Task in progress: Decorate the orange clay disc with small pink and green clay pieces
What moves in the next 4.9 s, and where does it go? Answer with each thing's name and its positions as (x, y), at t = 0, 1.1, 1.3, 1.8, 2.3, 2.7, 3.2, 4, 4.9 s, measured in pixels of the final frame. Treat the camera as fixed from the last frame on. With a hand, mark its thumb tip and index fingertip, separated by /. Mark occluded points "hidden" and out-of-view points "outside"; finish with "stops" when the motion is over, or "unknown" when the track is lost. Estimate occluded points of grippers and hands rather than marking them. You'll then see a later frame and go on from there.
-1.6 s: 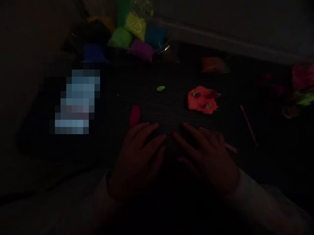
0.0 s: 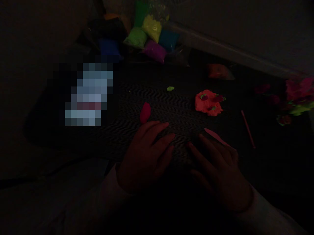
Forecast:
small pink clay piece: (189, 142) hidden hidden (190, 148) (189, 147) (189, 147) (189, 146) hidden (206, 147)
left hand: (169, 147)/(174, 135) (169, 146)/(175, 135) (168, 145)/(174, 134) (168, 146)/(174, 135) (168, 146)/(174, 135) (168, 145)/(174, 135) (169, 145)/(174, 135) (168, 146)/(174, 135) (202, 151)/(213, 137)
right hand: (190, 167)/(188, 145) (191, 165)/(187, 145) (184, 154)/(182, 135) (194, 169)/(190, 151) (186, 158)/(184, 139) (189, 162)/(187, 143) (188, 171)/(188, 148) (183, 155)/(182, 135) (229, 156)/(228, 142)

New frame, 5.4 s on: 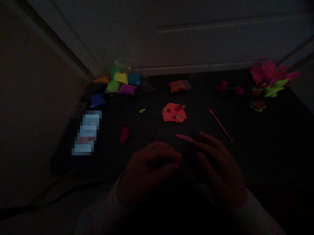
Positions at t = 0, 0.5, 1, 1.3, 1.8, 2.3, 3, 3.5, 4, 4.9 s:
small pink clay piece: (178, 160) (170, 119) (171, 118) (170, 118) (170, 117) (168, 116) (173, 102) (168, 99) (170, 102) (164, 113)
left hand: (175, 165)/(182, 159) (170, 120)/(170, 116) (169, 120)/(170, 116) (170, 121)/(170, 115) (170, 120)/(171, 115) (168, 118)/(169, 112) (174, 103)/(175, 100) (168, 101)/(170, 98) (170, 102)/(173, 100) (163, 116)/(165, 112)
right hand: (200, 156)/(194, 144) (190, 119)/(186, 112) (185, 118)/(183, 108) stops

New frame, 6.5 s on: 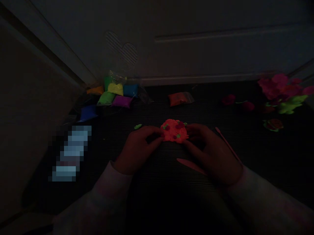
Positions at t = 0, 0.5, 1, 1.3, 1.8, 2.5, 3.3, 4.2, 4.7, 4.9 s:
dark pink clay lump: hidden hidden hidden hidden hidden (119, 159) outside (113, 161) (116, 141) (116, 141)
left hand: (162, 138)/(164, 134) (163, 139)/(165, 135) (163, 139)/(166, 135) (163, 139)/(168, 134) (163, 138)/(167, 135) (128, 160)/(128, 150) outside/(157, 233) (117, 160)/(122, 146) (118, 146)/(118, 133) (114, 144)/(114, 134)
right hand: (184, 142)/(184, 129) (182, 142)/(184, 128) (182, 143)/(183, 128) (183, 143)/(184, 128) (183, 143)/(183, 129) (190, 139)/(191, 128) outside (166, 203)/(166, 198) (170, 192)/(162, 180) (161, 199)/(169, 201)

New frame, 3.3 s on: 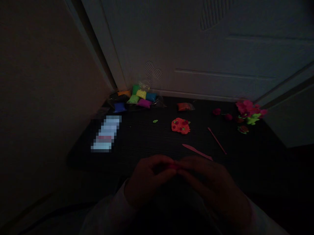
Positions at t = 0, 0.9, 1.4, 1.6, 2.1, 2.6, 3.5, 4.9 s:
dark pink clay lump: (172, 167) (145, 135) (142, 127) stops
small pink clay piece: hidden (179, 164) (177, 163) (176, 163) (174, 163) (176, 153) (176, 159) hidden
left hand: (176, 171)/(177, 166) (147, 136)/(149, 129) (143, 131)/(143, 122) (140, 129)/(140, 123) (137, 127)/(137, 124) stops
right hand: (181, 173)/(171, 167) (178, 162)/(177, 163) (180, 157)/(173, 154) (174, 163)/(178, 166) (175, 162)/(176, 162) (182, 157)/(176, 149) (175, 162)/(175, 160) (181, 166)/(179, 154)

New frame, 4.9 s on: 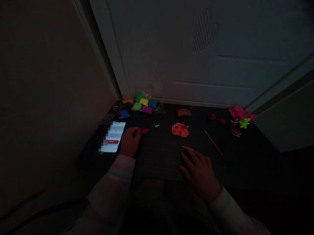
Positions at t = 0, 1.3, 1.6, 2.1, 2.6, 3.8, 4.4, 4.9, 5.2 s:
right hand: (181, 166)/(180, 155) (175, 176)/(170, 160) (175, 173)/(170, 158) (173, 175)/(170, 159) unknown

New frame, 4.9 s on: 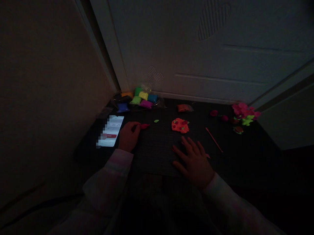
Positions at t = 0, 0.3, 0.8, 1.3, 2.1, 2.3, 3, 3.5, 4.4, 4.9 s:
left hand: (139, 125)/(140, 125) (139, 125)/(141, 125) (139, 126)/(141, 125) (139, 126)/(140, 125) (139, 126)/(141, 125) (139, 126)/(141, 125) (139, 126)/(141, 125) (139, 126)/(140, 125) (178, 156)/(179, 150) (174, 155)/(175, 153)
right hand: (172, 167)/(171, 150) (172, 167)/(170, 150) (172, 167)/(171, 150) (172, 166)/(172, 150) (172, 165)/(171, 149) (173, 165)/(171, 148) (172, 168)/(169, 151) (172, 169)/(170, 151) (206, 166)/(179, 149) (193, 167)/(185, 147)

